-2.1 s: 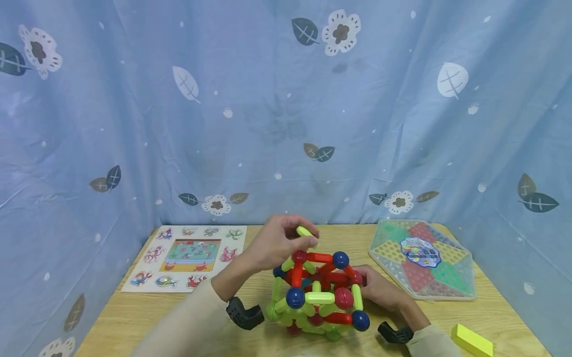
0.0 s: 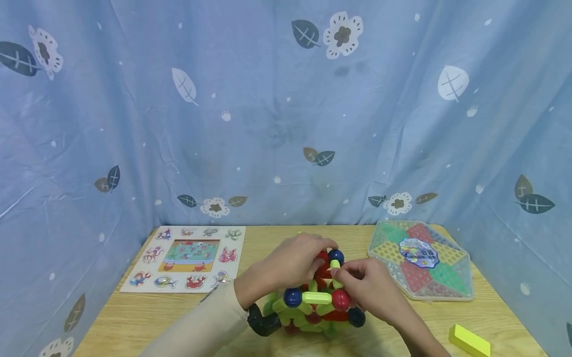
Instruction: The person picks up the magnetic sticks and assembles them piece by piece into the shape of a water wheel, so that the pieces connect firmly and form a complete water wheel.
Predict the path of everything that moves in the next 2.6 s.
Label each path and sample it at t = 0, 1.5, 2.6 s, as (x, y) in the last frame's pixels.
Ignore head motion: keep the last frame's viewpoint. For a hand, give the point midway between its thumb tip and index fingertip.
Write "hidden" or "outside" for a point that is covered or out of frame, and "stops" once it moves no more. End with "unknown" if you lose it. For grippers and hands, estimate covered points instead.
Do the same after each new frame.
magnetic stick-and-ball water wheel: (315, 296) (280, 288) (280, 284)
short lime-green magnetic stick: (336, 274) (299, 268) (299, 266)
short lime-green magnetic stick: hidden (305, 236) (314, 296)
left hand: (333, 257) (298, 251) (310, 299)
right hand: (338, 283) (307, 238) (315, 298)

